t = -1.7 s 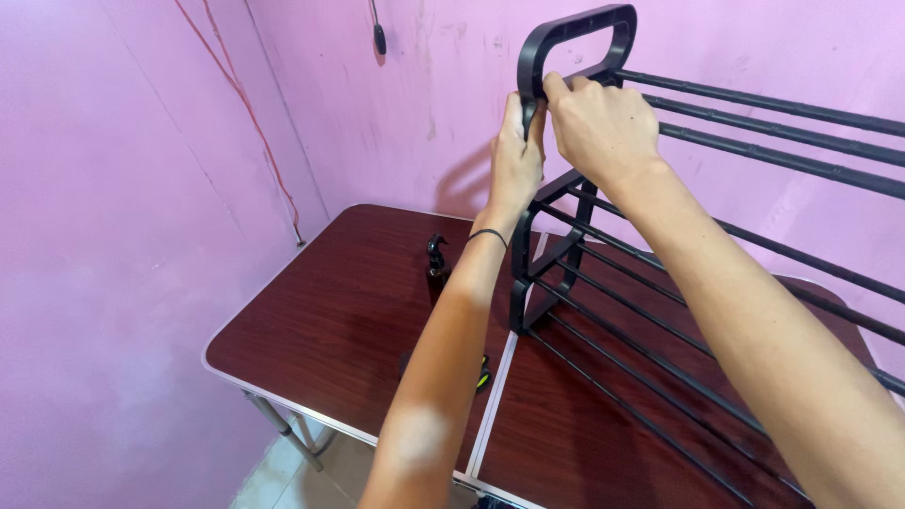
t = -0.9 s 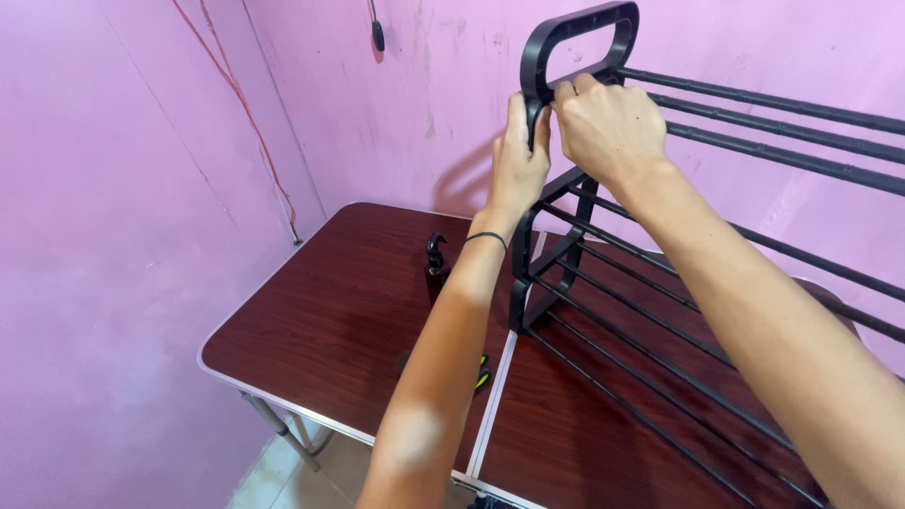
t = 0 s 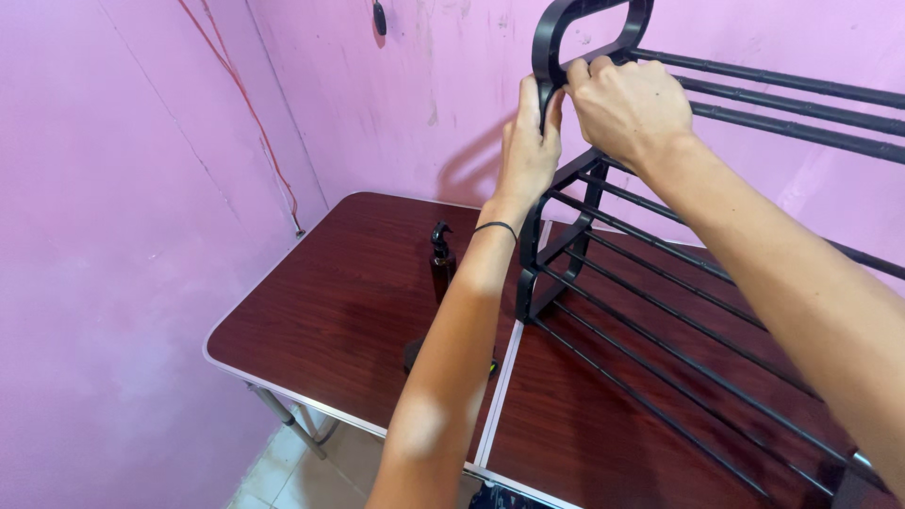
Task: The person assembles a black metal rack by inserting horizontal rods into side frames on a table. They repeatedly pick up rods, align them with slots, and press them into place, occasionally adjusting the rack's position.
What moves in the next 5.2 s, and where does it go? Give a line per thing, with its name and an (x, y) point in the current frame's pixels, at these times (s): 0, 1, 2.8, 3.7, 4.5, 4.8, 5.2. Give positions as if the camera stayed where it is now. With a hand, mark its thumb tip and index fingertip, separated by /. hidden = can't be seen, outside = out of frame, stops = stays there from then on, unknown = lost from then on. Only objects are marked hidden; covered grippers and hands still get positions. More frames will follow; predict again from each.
black shoe rack: (714, 254) (711, 252) (768, 267) (715, 247) (690, 233) stops
black metal rod: (792, 129) (794, 120) (870, 132) (870, 132) (736, 145) (728, 146) (742, 152)
left hand: (559, 101)/(547, 82) (555, 100)/(544, 75) (566, 101)/(543, 82) outside outside outside outside
right hand: (590, 93)/(591, 79) (568, 95)/(595, 83) outside outside outside outside outside

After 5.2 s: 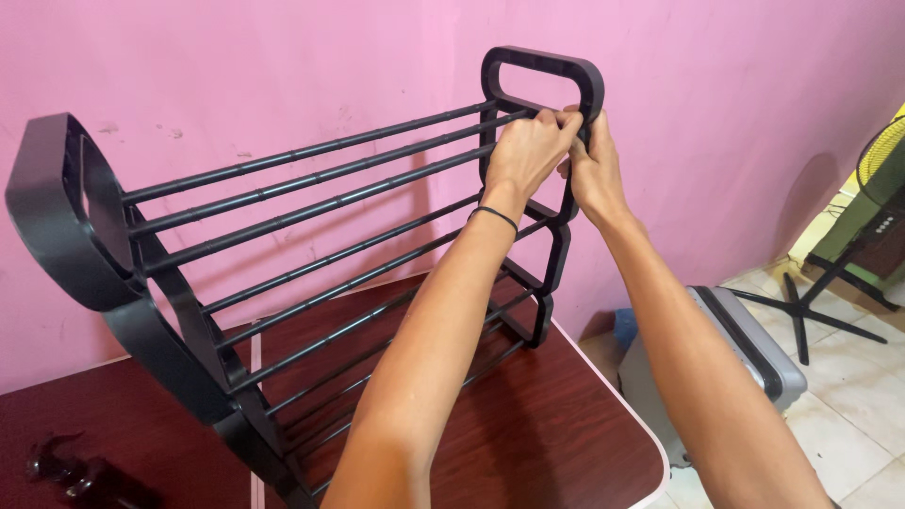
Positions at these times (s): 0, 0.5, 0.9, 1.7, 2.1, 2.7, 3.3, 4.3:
black shoe rack: (361, 290) (359, 293) (363, 285) (395, 269) stops
black metal rod: (361, 194) (365, 196) (365, 193) (448, 278) (459, 357) (335, 450) outside outside
left hand: (553, 139)/(551, 117) (548, 135)/(548, 116) (551, 146)/(524, 142) (600, 426)/(551, 389) outside outside outside outside
right hand: (570, 131)/(566, 118) (569, 133)/(565, 117) (570, 130)/(573, 115) (576, 261)/(598, 238) (489, 329)/(439, 332) outside outside outside

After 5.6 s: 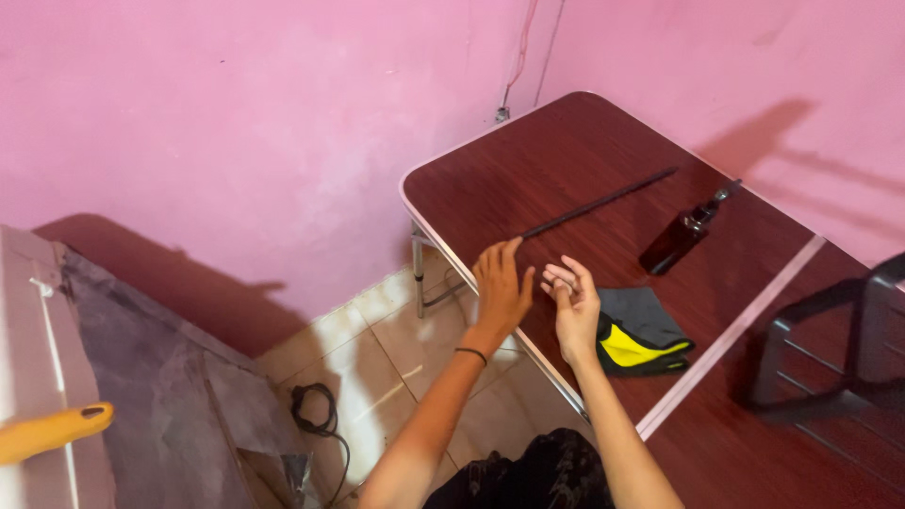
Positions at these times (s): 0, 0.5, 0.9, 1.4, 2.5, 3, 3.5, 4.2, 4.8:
black shoe rack: (841, 353) (841, 353) outside outside outside outside outside outside outside
black metal rod: (594, 206) (576, 211) stops
left hand: (530, 268)/(518, 237) (745, 391)/(706, 304) (786, 401)/(770, 339) (742, 358)/(764, 322) outside outside outside outside outside
right hand: (559, 279)/(563, 257) (853, 405)/(881, 396) outside (903, 460)/outside outside outside outside outside outside

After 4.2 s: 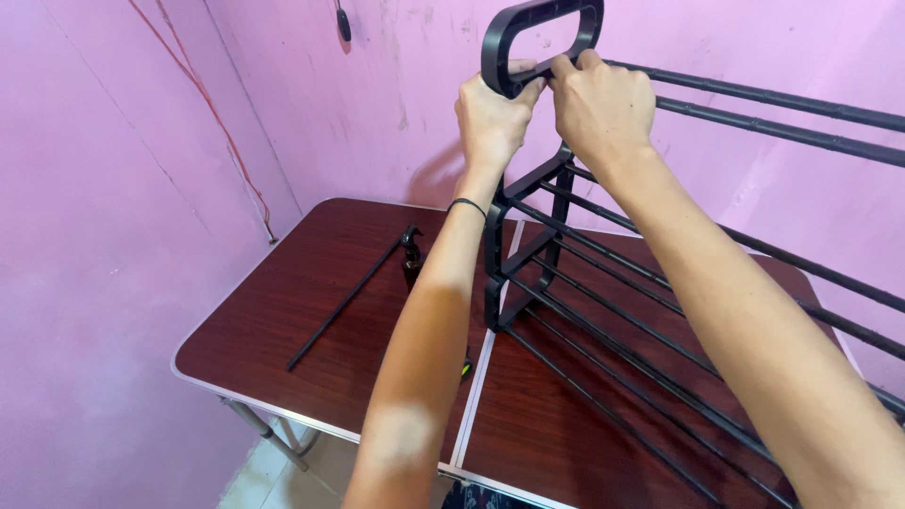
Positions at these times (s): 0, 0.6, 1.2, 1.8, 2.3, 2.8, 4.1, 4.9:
black shoe rack: (676, 269) (681, 268) (711, 248) (696, 225) (650, 240) (651, 254) (554, 308) (554, 308)
black metal rod: (749, 123) (757, 141) (792, 103) (792, 103) (698, 109) (687, 132) (712, 245) (483, 361)
left hand: (541, 79)/(530, 63) (545, 80)/(530, 64) (531, 93)/(512, 83) (761, 148)/(747, 87) outside outside outside (253, 459)/(315, 457)
right hand: (555, 84)/(566, 75) (554, 140)/(562, 102) outside outside outside outside outside (490, 358)/(478, 357)

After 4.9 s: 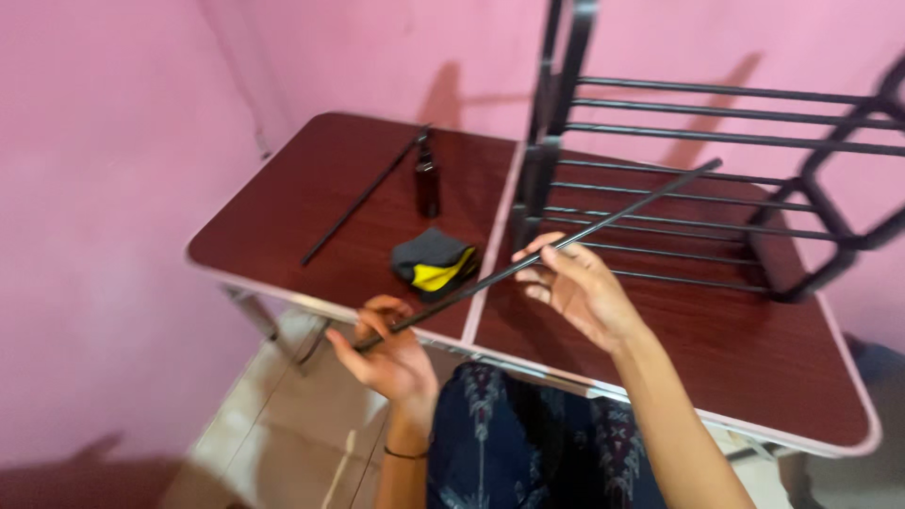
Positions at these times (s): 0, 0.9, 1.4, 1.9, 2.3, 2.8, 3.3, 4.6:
black shoe rack: (700, 148) (700, 148) (700, 148) (700, 148) (700, 148) (700, 148) (700, 148) (722, 187)
black metal rod: (544, 253) (323, 319) (381, 271) (379, 219) (380, 210) (383, 202) stops
left hand: (325, 334)/(382, 335) (233, 430)/(232, 432) (323, 350)/(321, 348) (332, 278)/(323, 277) (333, 285)/(313, 271) (337, 269)/(325, 270) (349, 258)/(332, 253) (596, 25)/outside
right hand: (551, 251)/(538, 251) (341, 300)/(338, 309) (392, 281)/(392, 257) (387, 283)/(384, 260) (390, 281)/(384, 260) (388, 281)/(379, 267) (434, 299)/(419, 296) (642, 161)/(653, 146)

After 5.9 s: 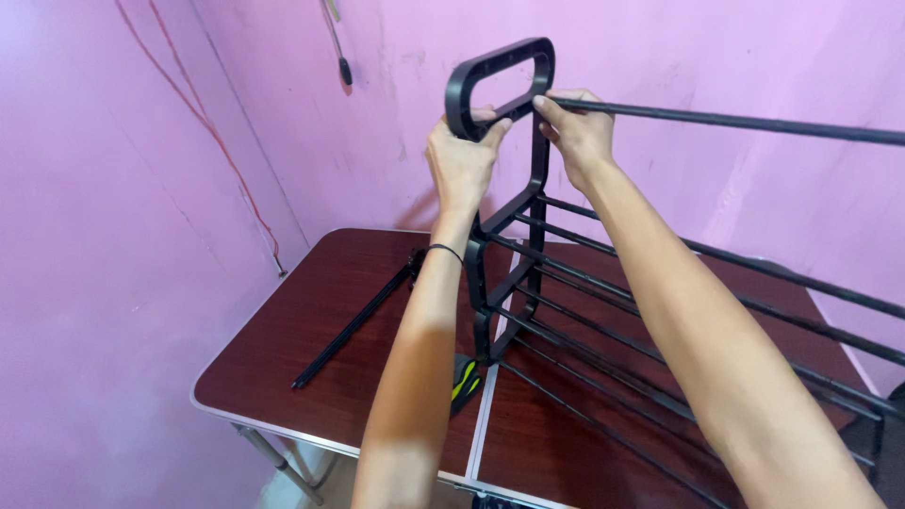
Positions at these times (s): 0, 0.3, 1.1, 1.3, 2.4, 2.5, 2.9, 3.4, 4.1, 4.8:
black shoe rack: (658, 297) (652, 297) (656, 288) (655, 288) (670, 261) (673, 263) (674, 269) (680, 259) (681, 238) (643, 240)
black metal rod: (728, 120) (711, 119) (713, 138) (707, 139) (621, 256) (665, 292) (709, 335) (684, 276) (682, 308) (555, 339)
left hand: (505, 119)/(488, 115) (501, 122)/(484, 116) (500, 120)/(480, 112) (498, 119)/(478, 110) (492, 257)/(474, 243) (492, 282)/(483, 276) (489, 302)/(487, 299) (509, 315)/(501, 313) (518, 298)/(494, 278) (513, 434)/(517, 410)
right hand: (536, 102)/(548, 101) (539, 102)/(548, 100) (547, 126)/(551, 119) (531, 145)/(532, 139) (653, 440)/(626, 442) (680, 481)/(652, 478) (701, 504)/(672, 500) (684, 433)/(654, 435) (669, 460)/(644, 456) (549, 454)/(534, 442)

